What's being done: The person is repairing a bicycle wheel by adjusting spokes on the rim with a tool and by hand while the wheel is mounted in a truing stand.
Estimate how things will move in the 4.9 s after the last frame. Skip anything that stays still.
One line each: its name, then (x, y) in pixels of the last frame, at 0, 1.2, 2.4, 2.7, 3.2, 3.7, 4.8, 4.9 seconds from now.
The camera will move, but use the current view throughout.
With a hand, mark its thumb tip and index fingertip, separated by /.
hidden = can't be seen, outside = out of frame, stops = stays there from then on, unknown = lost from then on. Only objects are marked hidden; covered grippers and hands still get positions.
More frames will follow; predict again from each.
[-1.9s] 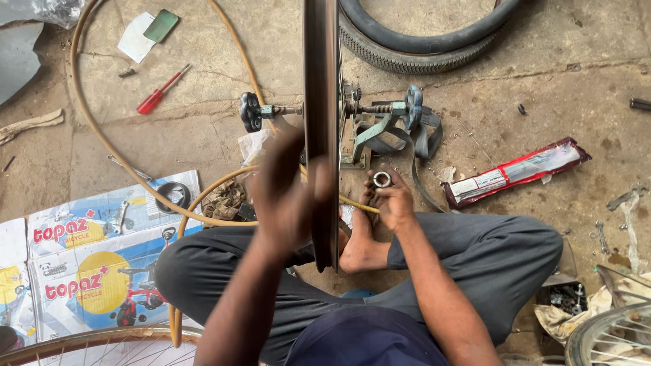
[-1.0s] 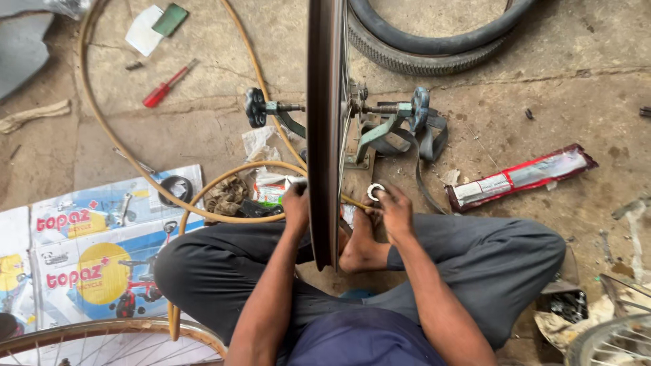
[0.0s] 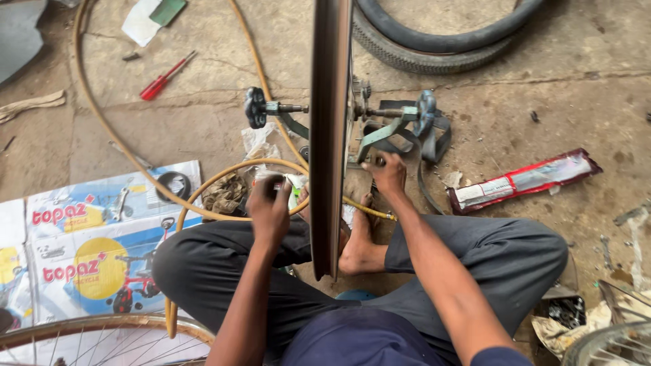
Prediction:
left hand: (286, 184)/(280, 178) (325, 246)/(324, 227) (329, 245)/(326, 231) (329, 245)/(327, 230) (331, 246)/(326, 229) (331, 246)/(327, 229) (329, 270)/(330, 257) (321, 286)/(324, 271)
right hand: (363, 167)/(377, 155) (367, 140)/(367, 154) (370, 141)/(368, 156) (371, 142)/(368, 156) (371, 142)/(368, 157) (371, 142)/(367, 157) (365, 140)/(367, 152) (356, 144)/(368, 152)

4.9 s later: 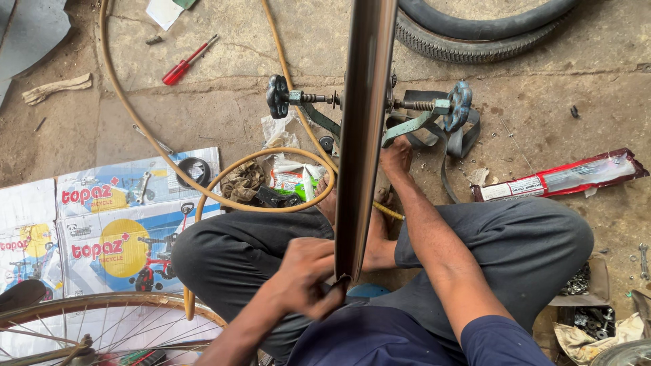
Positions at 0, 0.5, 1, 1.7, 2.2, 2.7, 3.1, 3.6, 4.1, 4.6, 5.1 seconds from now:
rusty spoked bicycle wheel without tire: (365, 103) (366, 102) (360, 101) (377, 90) (359, 101) (350, 121) (333, 109) (325, 106) stops
small round metal spoke wrench: hidden hidden hidden hidden (401, 211) (399, 171) hidden hidden hidden hidden (355, 257)
left hand: (338, 288)/(341, 273) (349, 255)/(338, 240) (343, 266)/(342, 256) (315, 165)/(318, 163) (335, 136)/(337, 134) (345, 129)/(347, 127) (331, 144)/(331, 141) (329, 145)/(329, 142) (330, 148)/(330, 144) stops
right hand: (376, 138)/(388, 147) (382, 137)/(388, 141) (367, 143)/(398, 136) (374, 145)/(392, 143) (396, 215)/(397, 206) (393, 188)/(389, 143) (350, 222)/(336, 195) (377, 252)/(372, 241) (380, 257)/(374, 246) (373, 266)/(365, 256) (338, 281)/(348, 265)

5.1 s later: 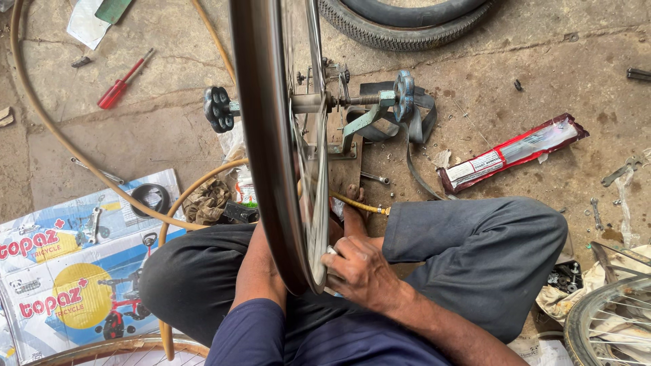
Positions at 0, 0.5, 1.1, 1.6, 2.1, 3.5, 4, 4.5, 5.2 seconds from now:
small round metal spoke wrench: (333, 251) (337, 243) (339, 238) (339, 239) (339, 239) (336, 239) (331, 265) (335, 266) (334, 235)
right hand: (320, 278)/(327, 261) (317, 271)/(331, 250) (316, 268)/(334, 245) (328, 258)/(332, 243) (325, 258)/(330, 243) (320, 262)/(329, 245) (320, 305)/(327, 277) (311, 297)/(319, 269) (324, 253)/(327, 240)

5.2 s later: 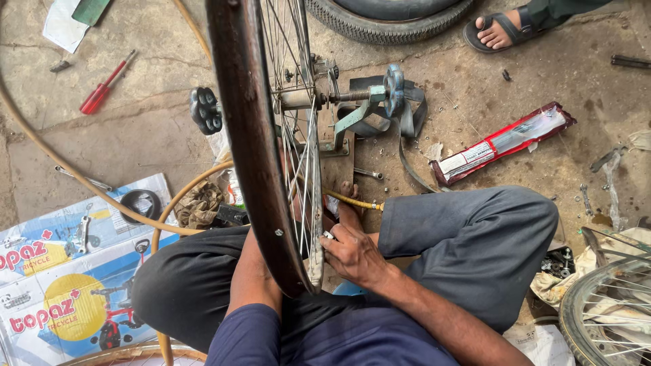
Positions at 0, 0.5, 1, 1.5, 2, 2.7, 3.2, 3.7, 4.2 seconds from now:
rusty spoked bicycle wheel without tire: (271, 104) (265, 100) (272, 101) (267, 105) (268, 101) (267, 99) (279, 105) (281, 104) (290, 106)
small round metal spoke wrench: (329, 236) (325, 260) (330, 248) (331, 190) (319, 210) (319, 227) (318, 243) (319, 237) hidden
left hand: (285, 143)/(279, 137) (297, 141)/(292, 134) (295, 143)/(289, 135) (313, 183)/(306, 168) (314, 210)/(316, 188) (314, 201)/(317, 202) (310, 208)/(310, 224) (313, 215)/(308, 220) (316, 224)/(301, 210)
right hand: (319, 254)/(321, 241) (317, 291)/(318, 271) (323, 270)/(320, 254) (329, 191)/(330, 180) (317, 204)/(313, 202) (314, 209)/(313, 205) (322, 243)/(306, 236) (313, 243)/(311, 231) (322, 257)/(302, 239)

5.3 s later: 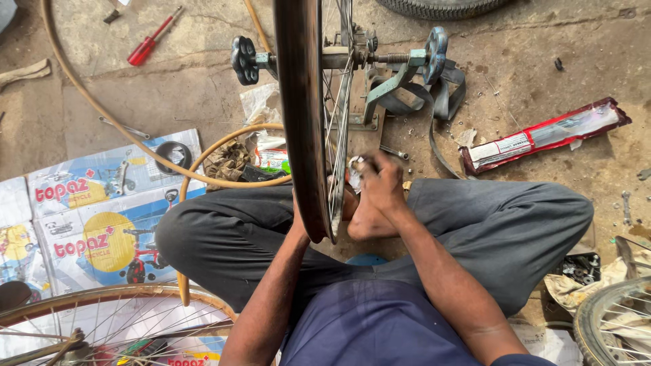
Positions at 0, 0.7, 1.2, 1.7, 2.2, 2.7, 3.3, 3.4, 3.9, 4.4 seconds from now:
rusty spoked bicycle wheel without tire: (313, 63) (315, 61) (320, 65) (317, 64) (326, 68) (322, 70) (352, 68) (353, 70) (364, 69) (364, 69)
small round metal spoke wrench: (357, 164) hidden hidden (335, 209) (366, 175) (391, 148) (386, 133) (384, 128) hidden hidden
left hand: (330, 183)/(339, 180) (336, 186)/(332, 180) (333, 190)/(325, 179) (319, 187)/(313, 182) (288, 154)/(292, 143) (273, 69)/(268, 7) (319, 218)/(317, 214) (317, 227)/(318, 220) (313, 210)/(312, 204) (315, 214)/(318, 198)
right hand: (359, 167)/(357, 157) (338, 186)/(342, 170) (339, 195)/(336, 183) (338, 216)/(320, 198) (325, 202)/(335, 195) (388, 155)/(388, 134) (377, 138)/(384, 128) (369, 136)/(384, 118) (360, 120)/(373, 116) (362, 118)/(374, 119)

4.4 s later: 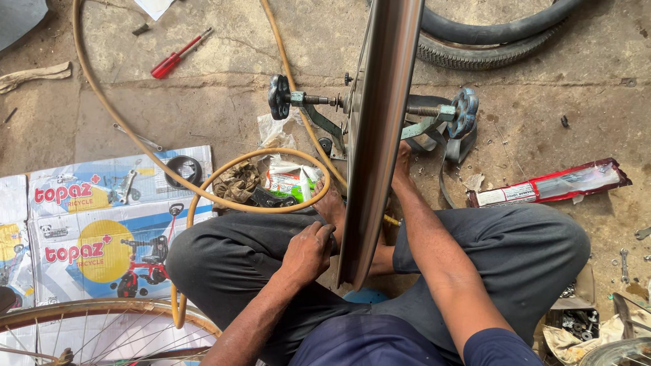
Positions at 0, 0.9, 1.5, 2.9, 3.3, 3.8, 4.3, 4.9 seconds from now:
rusty spoked bicycle wheel without tire: (384, 106) (384, 106) (384, 105) (377, 106) (378, 105) (365, 105) (360, 105) (332, 90)
left hand: (327, 243)/(332, 227) (344, 253)/(344, 232) (344, 257)/(345, 237) (342, 281)/(346, 269) (362, 289)/(351, 260) (346, 277)/(345, 268) (350, 282)/(349, 275) (355, 213)/(357, 210)
right hand: (376, 149)/(387, 151) (380, 146)/(387, 155) (383, 142)/(387, 157) (391, 134)/(387, 153) (383, 137)/(387, 149) (373, 144)/(392, 147) (374, 146)/(398, 140) (385, 207)/(385, 197)

